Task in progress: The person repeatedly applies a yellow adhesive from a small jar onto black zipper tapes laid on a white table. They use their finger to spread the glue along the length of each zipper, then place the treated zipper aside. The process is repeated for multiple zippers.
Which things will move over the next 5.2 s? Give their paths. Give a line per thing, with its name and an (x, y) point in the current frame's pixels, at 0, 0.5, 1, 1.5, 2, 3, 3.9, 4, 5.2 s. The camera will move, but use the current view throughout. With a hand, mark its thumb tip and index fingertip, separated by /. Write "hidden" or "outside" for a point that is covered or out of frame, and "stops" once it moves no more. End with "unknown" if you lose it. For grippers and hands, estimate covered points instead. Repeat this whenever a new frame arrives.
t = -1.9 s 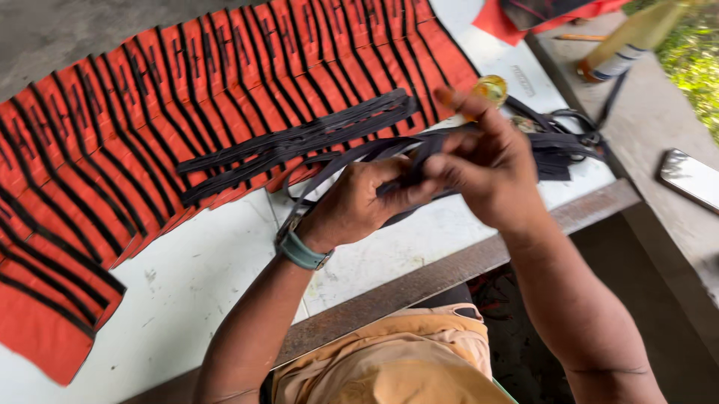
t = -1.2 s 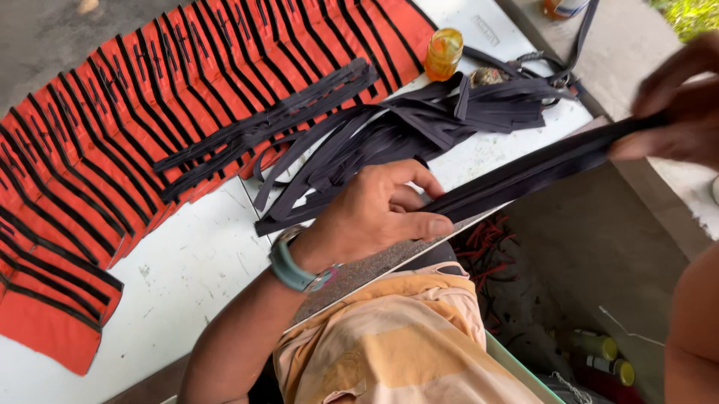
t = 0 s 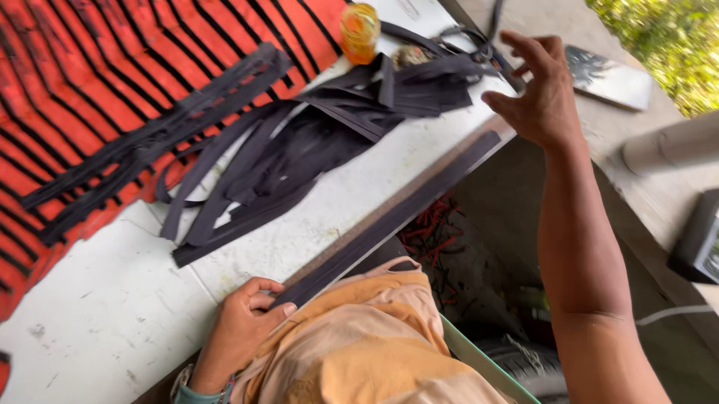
left hand: (290, 305)/(282, 291) (286, 299)/(281, 287) (280, 303)/(271, 287) (278, 309)/(269, 291) (277, 305)/(268, 289) (280, 301)/(270, 282) (275, 307)/(263, 284) (276, 308)/(264, 284) (272, 302)/(261, 280)
right hand: (478, 95)/(493, 34) (397, 50)/(359, 36) (500, 151)/(502, 60) (497, 198)/(501, 131) (473, 240)/(465, 168) (407, 38)/(364, 19) (411, 296)/(405, 212) (411, 292)/(406, 208) (394, 51)/(386, 22)

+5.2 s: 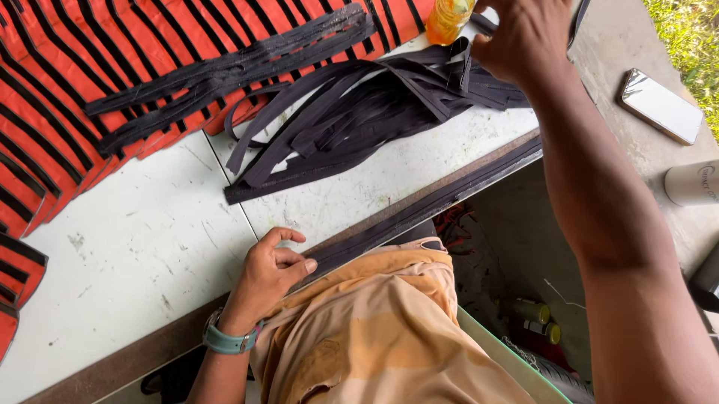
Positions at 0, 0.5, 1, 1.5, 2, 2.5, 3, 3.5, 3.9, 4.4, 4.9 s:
black zipper tape: (427, 205) (433, 200) (431, 202) (430, 201) (431, 201) (432, 202) (425, 205) (426, 201) (452, 212) (712, 114) (511, 164)
left hand: (313, 263)/(303, 241) (315, 259)/(301, 235) (318, 264)/(305, 239) (317, 266)/(305, 240) (316, 266)/(304, 241) (316, 263)/(303, 238) (311, 264)/(298, 240) (309, 266)/(299, 240) (343, 250)/(357, 216) (667, 232)/outside (368, 241)/(365, 179)
right hand: (479, 43)/(481, 13) (447, 94)/(446, 59) (410, 284)/(399, 229) (379, 288)/(351, 255) (378, 296)/(345, 267) (375, 291)/(346, 255) (417, 275)/(395, 238) (470, 228)/(459, 192) (437, 244)/(434, 173) unknown

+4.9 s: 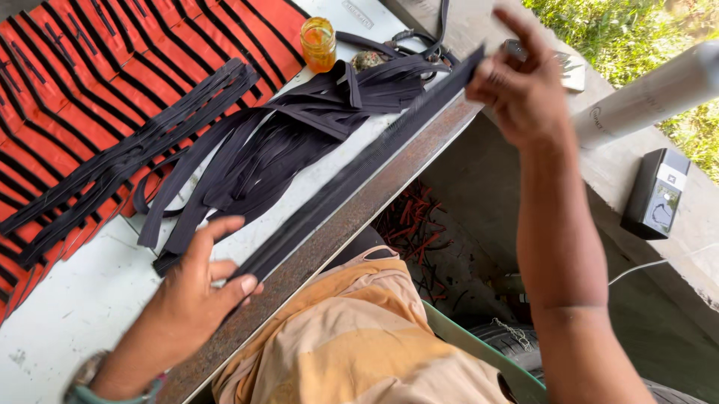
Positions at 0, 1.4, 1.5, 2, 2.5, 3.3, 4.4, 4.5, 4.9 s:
black zipper tape: (363, 168) (359, 209) (357, 212) (356, 204) (354, 203) (352, 206) (351, 206) (348, 209) (348, 202)
left hand: (255, 277)/(242, 221) (269, 295)/(254, 262) (270, 295)/(256, 267) (263, 293)/(250, 269) (263, 293)/(244, 271) (263, 294)/(243, 268) (264, 287)/(248, 263) (262, 285)/(246, 262) (258, 290)/(239, 264)
right hand: (482, 65)/(500, 12) (342, 54)/(308, 54) (343, 48)/(305, 56) (421, 103)/(399, 32) (452, 173)/(447, 121) (421, 224)/(395, 172) (345, 62)/(313, 52) (349, 60)/(315, 50) (379, 241)/(367, 159)

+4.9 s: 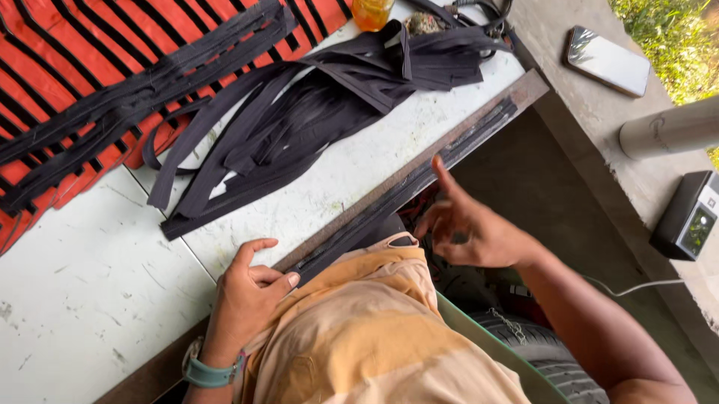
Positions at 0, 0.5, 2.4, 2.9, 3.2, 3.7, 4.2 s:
right hand: (440, 244)/(440, 151) (417, 284)/(399, 212) unknown

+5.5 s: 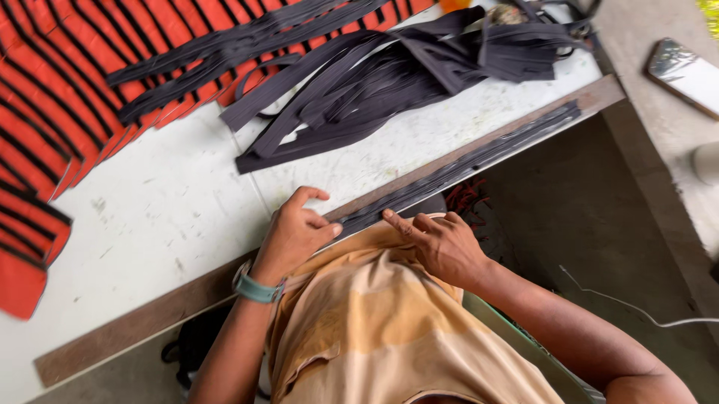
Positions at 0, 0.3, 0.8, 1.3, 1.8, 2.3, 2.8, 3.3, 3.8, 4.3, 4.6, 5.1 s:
black zipper tape: (456, 169) (457, 171) (452, 174) (456, 170) (392, 48) outside outside outside stops
black zipper tape: hidden hidden hidden hidden hidden hidden hidden (374, 6) (432, 123) (477, 157) (469, 158) (471, 160)
left hand: (338, 226)/(325, 197) (339, 228)/(327, 198) (337, 230)/(326, 200) (340, 232)/(331, 202) (166, 175)/(144, 145) (66, 57)/(20, 29) (77, 44)/(50, 20) outside/(351, 19) (414, 129)/(411, 119) (368, 212)/(365, 202) (360, 216)/(349, 207) (366, 216)/(350, 204)
right hand: (413, 245)/(392, 208) (486, 213)/(467, 173) (483, 201)/(475, 192) (585, 121)/(584, 81) outside outside outside (396, 22)/outside (524, 143)/(493, 97) (606, 102)/(611, 78) (589, 102)/(614, 78) (586, 105)/(618, 73)

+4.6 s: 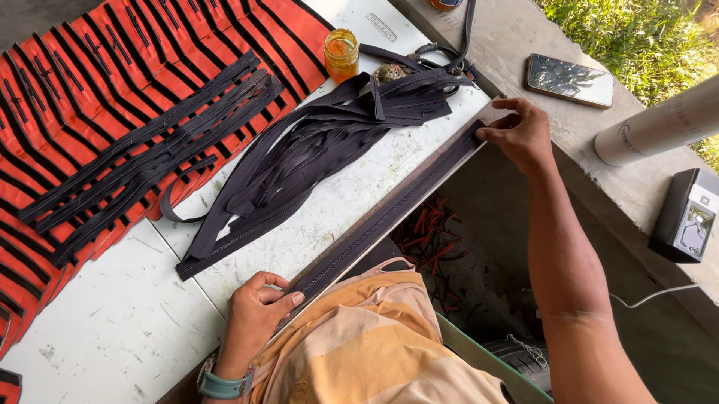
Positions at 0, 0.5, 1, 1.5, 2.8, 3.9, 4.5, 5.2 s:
black zipper tape: (388, 212) (389, 215) (390, 227) (380, 228) (385, 219) (381, 222) (376, 229) (378, 222)
left hand: (299, 296)/(288, 289) (302, 296)/(286, 287) (301, 302)/(289, 284) (293, 303)/(283, 289) (291, 303)/(275, 288) (291, 306)/(276, 287) (292, 301)/(279, 284) (283, 302)/(269, 283)
right hand: (479, 136)/(493, 110) (476, 140)/(493, 107) (389, 74)/(353, 50) (377, 59)/(341, 62) (458, 224)/(449, 161) (414, 261)/(392, 226) (378, 67)/(342, 62) (413, 274)/(406, 194)

